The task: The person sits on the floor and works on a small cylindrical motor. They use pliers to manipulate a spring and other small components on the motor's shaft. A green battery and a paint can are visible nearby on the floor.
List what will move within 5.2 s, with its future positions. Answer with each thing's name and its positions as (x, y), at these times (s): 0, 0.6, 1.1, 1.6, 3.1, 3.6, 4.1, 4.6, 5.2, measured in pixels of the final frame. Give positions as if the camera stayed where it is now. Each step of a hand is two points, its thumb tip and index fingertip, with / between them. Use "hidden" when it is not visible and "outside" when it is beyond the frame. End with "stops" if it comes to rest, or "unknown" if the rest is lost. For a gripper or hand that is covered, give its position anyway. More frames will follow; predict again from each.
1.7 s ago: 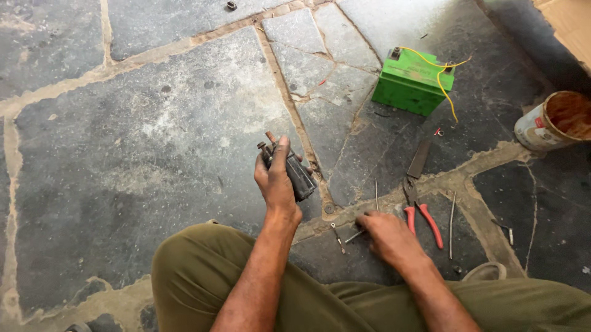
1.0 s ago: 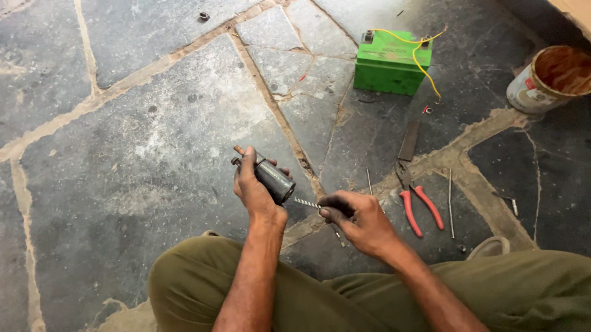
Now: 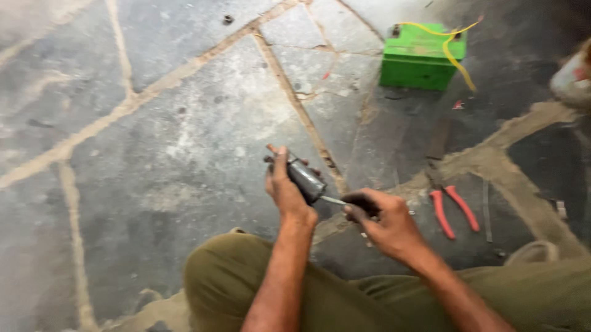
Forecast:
black cylindrical motor (solenoid): (304, 180) (306, 177) (317, 180) (316, 180) (322, 178) (325, 176) (326, 175) (339, 169) (348, 159)
small metal coil spring: (334, 201) (329, 200) (335, 204) (335, 203) (342, 192) (347, 190) (347, 191) (356, 176) (358, 172)
left hand: (281, 149)/(286, 155) (283, 148)/(288, 154) (296, 150)/(302, 153) (289, 151)/(300, 152) (292, 153)/(316, 156) (302, 158)/(312, 157) (314, 157)/(296, 151) (334, 163)/(315, 145) (367, 186)/(333, 134)
right hand: (344, 209)/(343, 200) (338, 209)/(336, 203) (339, 207)/(340, 195) (338, 206)/(340, 197) (346, 198)/(347, 189) (349, 194)/(349, 195) (351, 196)/(353, 186) (362, 188)/(365, 170) (369, 185)/(370, 169)

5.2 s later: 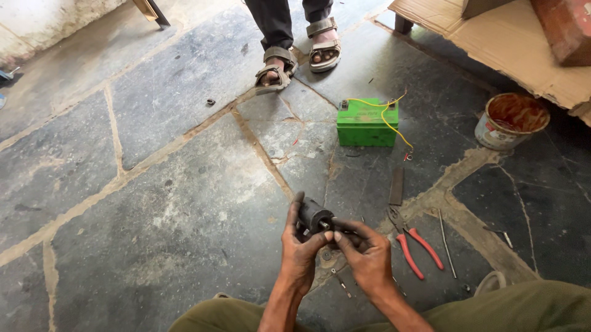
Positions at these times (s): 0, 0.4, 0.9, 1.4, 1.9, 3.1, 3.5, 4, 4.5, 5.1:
black cylindrical motor (solenoid): (314, 215) (315, 214) (319, 215) (318, 214) (323, 215) (328, 217) (329, 222) (319, 217) (323, 214) (312, 214)
small metal coil spring: (325, 226) (325, 225) (328, 226) (326, 226) (328, 225) (337, 231) (339, 233) hidden hidden (335, 225)
left hand: (330, 236)/(300, 195) (331, 235)/(306, 194) (330, 234)/(306, 192) (324, 234)/(308, 193) (327, 235)/(315, 199) (335, 241)/(316, 197) (336, 242)/(322, 203) (337, 230)/(313, 200) (341, 233)/(308, 202) (336, 231)/(289, 200)
right hand: (336, 236)/(336, 222) (337, 235)/(335, 222) (340, 234)/(338, 222) (339, 234)/(337, 223) (338, 233)/(340, 213) (344, 235)/(346, 217) (348, 236)/(349, 223) (343, 220)/(339, 218) (351, 225)/(345, 220) (344, 230)/(340, 222)

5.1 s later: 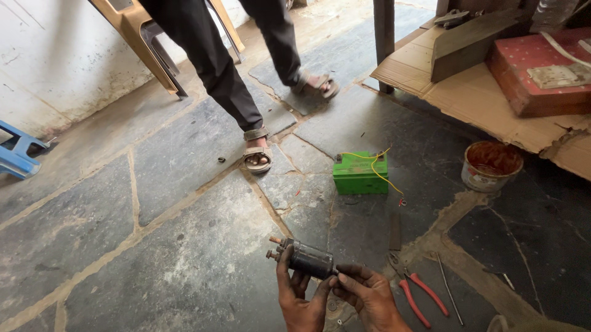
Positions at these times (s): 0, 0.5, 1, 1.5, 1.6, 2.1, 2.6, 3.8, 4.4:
black cylindrical motor (solenoid): (310, 261) (314, 263) (316, 265) (315, 264) (314, 264) (317, 264) (302, 287) (282, 294) (285, 292)
small metal coil spring: (335, 271) (338, 274) (341, 274) (340, 275) (340, 274) (342, 275) hidden (316, 298) (314, 297)
left hand: (334, 278)/(289, 247) (336, 281)/(294, 249) (339, 285)/(299, 250) (338, 284)/(296, 249) (337, 283)/(296, 249) (339, 284)/(294, 246) (289, 267)/(274, 261) (252, 273)/(266, 273) (257, 270)/(269, 272)
right hand: (345, 276)/(340, 268) (345, 276)/(338, 271) (348, 272)/(343, 275) (344, 275)/(341, 272) (347, 274)/(343, 272) (343, 275)/(338, 273) (324, 297)/(327, 294) (327, 291)/(324, 294) (325, 294)/(318, 296)

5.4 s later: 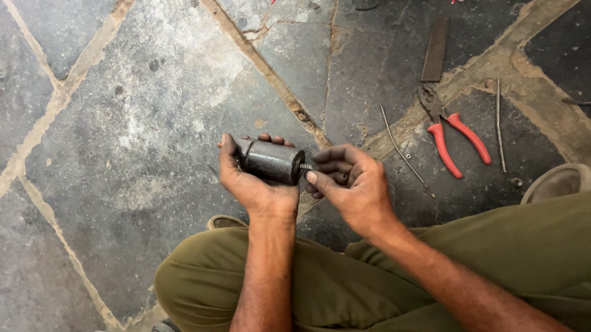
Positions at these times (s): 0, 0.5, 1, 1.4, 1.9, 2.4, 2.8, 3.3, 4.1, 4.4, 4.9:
black cylindrical motor (solenoid): (272, 161) (274, 160) (266, 159) (267, 159) (268, 159) (272, 158) (272, 158) (274, 158) (277, 158) (280, 159) (285, 161)
left hand: (223, 139)/(249, 137) (225, 137)/(249, 136) (219, 140)/(241, 138) (219, 139)/(239, 138) (219, 137)/(240, 137) (224, 135)/(243, 135) (224, 135)/(244, 134) (226, 133)/(247, 133) (229, 133)/(253, 133) (230, 136)/(262, 136) (241, 141)/(278, 141)
right hand: (312, 177)/(315, 163) (315, 177)/(317, 165) (337, 149)/(336, 147) (324, 162)/(315, 147) (312, 172)/(309, 155) (311, 175)/(312, 162) stops

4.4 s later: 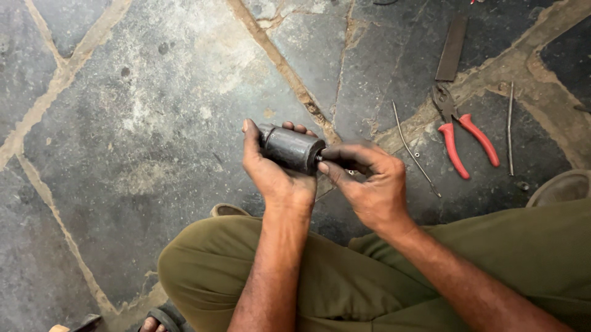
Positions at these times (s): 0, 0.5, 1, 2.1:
black cylindrical motor (solenoid): (293, 149) (297, 152) (299, 152) (326, 116)
small metal coil spring: (319, 158) (317, 159) (310, 165) hidden
left hand: (244, 123)/(276, 125) (254, 129)/(291, 131) (269, 127)/(284, 128) (332, 141)/(307, 93)
right hand: (324, 168)/(327, 152) (323, 170)/(326, 154) (324, 175)/(322, 159) (343, 147)/(351, 131)

